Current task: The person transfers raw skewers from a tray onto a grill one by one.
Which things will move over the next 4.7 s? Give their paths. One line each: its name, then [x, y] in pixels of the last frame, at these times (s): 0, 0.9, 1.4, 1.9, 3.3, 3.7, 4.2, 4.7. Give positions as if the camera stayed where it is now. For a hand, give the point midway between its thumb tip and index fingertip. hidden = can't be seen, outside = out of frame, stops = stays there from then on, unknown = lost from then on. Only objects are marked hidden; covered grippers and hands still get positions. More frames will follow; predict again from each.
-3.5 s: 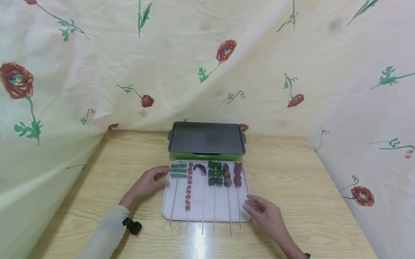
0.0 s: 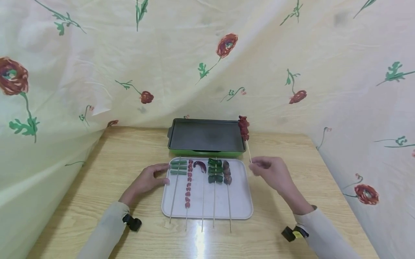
right hand: [257, 163] [248, 156] [248, 156] [248, 155] [248, 193] [242, 205] [238, 209] [234, 211]

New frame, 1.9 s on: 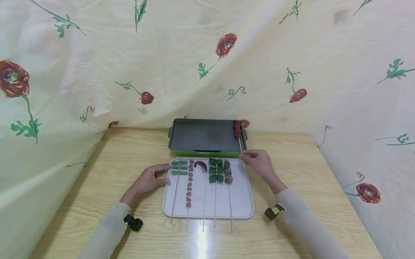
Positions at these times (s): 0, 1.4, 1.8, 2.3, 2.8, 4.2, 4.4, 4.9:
brown meat skewer: [228, 175] [228, 175] [228, 175] [228, 175] [228, 175] [232, 172] [232, 171] [233, 159]
right hand: [248, 155] [249, 193] [242, 204] [239, 209] [235, 211] [245, 209] [245, 210] [248, 199]

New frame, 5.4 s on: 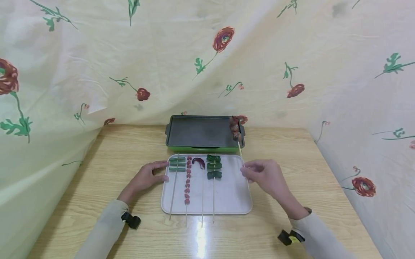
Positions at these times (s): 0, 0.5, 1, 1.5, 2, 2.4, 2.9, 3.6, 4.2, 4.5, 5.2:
brown meat skewer: [236, 132] [233, 123] [230, 120] [228, 123] [228, 126] stops
right hand: [249, 169] [244, 155] [240, 149] [237, 149] [237, 151] [236, 151] [238, 150] [239, 163] [229, 186] [223, 192] [220, 196]

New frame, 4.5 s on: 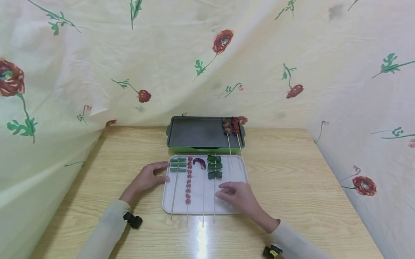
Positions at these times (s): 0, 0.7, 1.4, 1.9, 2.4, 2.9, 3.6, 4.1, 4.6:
green pepper skewer: [215, 170] [215, 169] [215, 170] [217, 170] [214, 168] [213, 154] [220, 130] [217, 125] [217, 127]
right hand: [224, 192] [220, 196] [223, 198] [226, 199] [226, 201] [228, 188] [229, 156] [225, 147] [224, 147]

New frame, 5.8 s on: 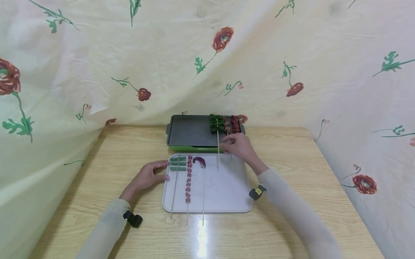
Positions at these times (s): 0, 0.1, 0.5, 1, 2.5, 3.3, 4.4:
right hand: [227, 144] [228, 144] [228, 149] [224, 166] [209, 200] [208, 204] [214, 201]

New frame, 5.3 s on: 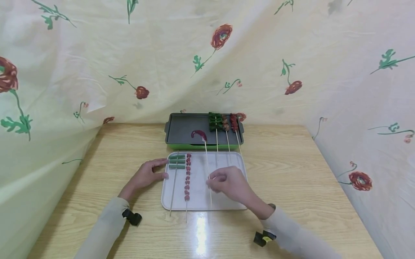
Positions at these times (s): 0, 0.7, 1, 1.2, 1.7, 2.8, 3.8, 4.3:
curved purple tentacle skewer: [204, 140] [205, 116] [204, 115] [205, 115] [205, 119] stops
right hand: [214, 182] [211, 150] [209, 144] [210, 143] [212, 142] [212, 143] [217, 153] [205, 178]

